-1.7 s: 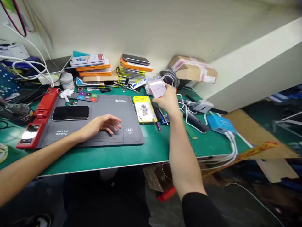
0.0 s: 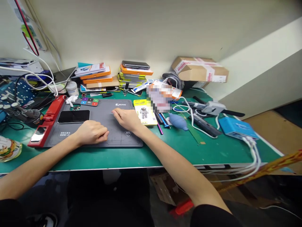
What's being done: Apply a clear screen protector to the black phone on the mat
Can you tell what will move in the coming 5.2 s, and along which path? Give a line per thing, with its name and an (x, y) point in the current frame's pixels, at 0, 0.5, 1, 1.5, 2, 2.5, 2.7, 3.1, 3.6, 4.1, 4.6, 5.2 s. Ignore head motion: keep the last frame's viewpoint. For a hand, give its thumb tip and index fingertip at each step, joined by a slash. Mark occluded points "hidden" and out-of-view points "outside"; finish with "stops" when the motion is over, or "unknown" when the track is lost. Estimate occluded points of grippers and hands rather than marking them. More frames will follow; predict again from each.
black phone: (74, 116) (79, 119) (96, 121) (107, 122) (106, 120) (105, 120) (104, 120) (103, 122) (102, 124) (103, 122) stops
white cleaning cloth: (71, 100) (71, 100) (71, 100) (71, 100) (71, 100) (71, 100) (71, 100) (71, 100) (71, 100) (71, 100) (74, 100) (67, 116)
left hand: (110, 132)/(99, 135) (83, 125)/(81, 111) (101, 129)/(99, 114) (101, 128)/(103, 117) (94, 129)/(100, 122) (93, 128)/(98, 121) (92, 129)/(97, 122) (92, 130)/(97, 123) (91, 130)/(97, 124) (92, 128)/(96, 123) (74, 103)/(71, 103) (85, 127)/(92, 117)
right hand: (114, 112)/(114, 113) (115, 117)/(113, 114) (116, 113)/(113, 109) (117, 115)/(113, 116) (117, 127)/(113, 122) (119, 127)/(116, 122) (120, 127)/(116, 123) (119, 128)/(116, 124) (118, 128)/(115, 125) (118, 128)/(114, 125) (118, 128)/(114, 125) (116, 130)/(112, 115)

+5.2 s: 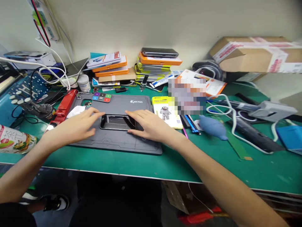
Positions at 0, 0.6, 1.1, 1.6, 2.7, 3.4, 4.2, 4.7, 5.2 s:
clear screen protector: (118, 121) (115, 123) (116, 121) (118, 122) (118, 122) (121, 119) (138, 96) (130, 105) (135, 94)
left hand: (94, 125)/(102, 113) (106, 127)/(110, 119) (107, 129)/(110, 121) (105, 128)/(111, 122) (104, 129)/(110, 122) (103, 123)/(112, 115) (112, 131)/(113, 109) (110, 128)/(109, 100) (114, 130)/(117, 117)
right hand: (128, 129)/(124, 112) (125, 124)/(121, 119) (123, 125)/(119, 123) (125, 128)/(119, 117) (124, 128)/(119, 118) (125, 125)/(120, 113) (147, 94)/(140, 92) (131, 114)/(132, 96) (144, 97)/(140, 95)

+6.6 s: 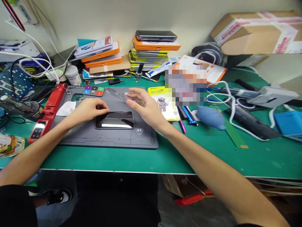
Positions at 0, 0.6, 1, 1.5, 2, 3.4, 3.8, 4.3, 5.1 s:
clear screen protector: (120, 95) (120, 97) (120, 95) (121, 96) (120, 97) (113, 117) (113, 119) stops
left hand: (109, 110)/(107, 112) (109, 110)/(107, 112) (110, 111)/(109, 112) (110, 111)/(109, 112) (110, 111)/(109, 112) (104, 131)/(102, 99) (104, 131)/(104, 100) stops
right hand: (125, 101)/(128, 91) (124, 103)/(126, 92) (126, 100)/(128, 90) (125, 101)/(127, 91) (124, 103)/(125, 92) (116, 128)/(112, 107) (116, 129)/(112, 109) (116, 129)/(111, 109) (121, 129)/(113, 111)

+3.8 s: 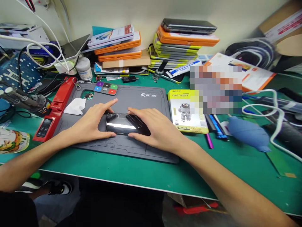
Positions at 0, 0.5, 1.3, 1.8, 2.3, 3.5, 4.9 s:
left hand: (115, 134)/(119, 100) (116, 133)/(119, 100) (115, 132)/(118, 101) (115, 131)/(118, 103) (115, 132)/(118, 103) (114, 132)/(118, 105) (98, 119)/(106, 123)
right hand: (129, 134)/(126, 110) (129, 134)/(125, 111) (135, 134)/(128, 112) (144, 134)/(134, 111) stops

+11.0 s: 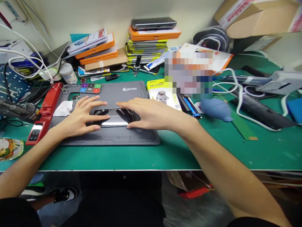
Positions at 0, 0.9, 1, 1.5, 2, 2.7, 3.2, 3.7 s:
left hand: (100, 127)/(110, 119) (91, 109)/(100, 104) (90, 108)/(100, 105) (85, 105)/(96, 107) (90, 107)/(96, 107) (105, 131)/(106, 102) (103, 117)/(106, 111) (98, 107)/(105, 111)
right hand: (128, 125)/(117, 105) (117, 130)/(111, 120) (118, 129)/(112, 120) (127, 121)/(124, 121) (132, 114)/(131, 121) (122, 114)/(122, 112) (119, 109)/(129, 118) (113, 112)/(124, 117)

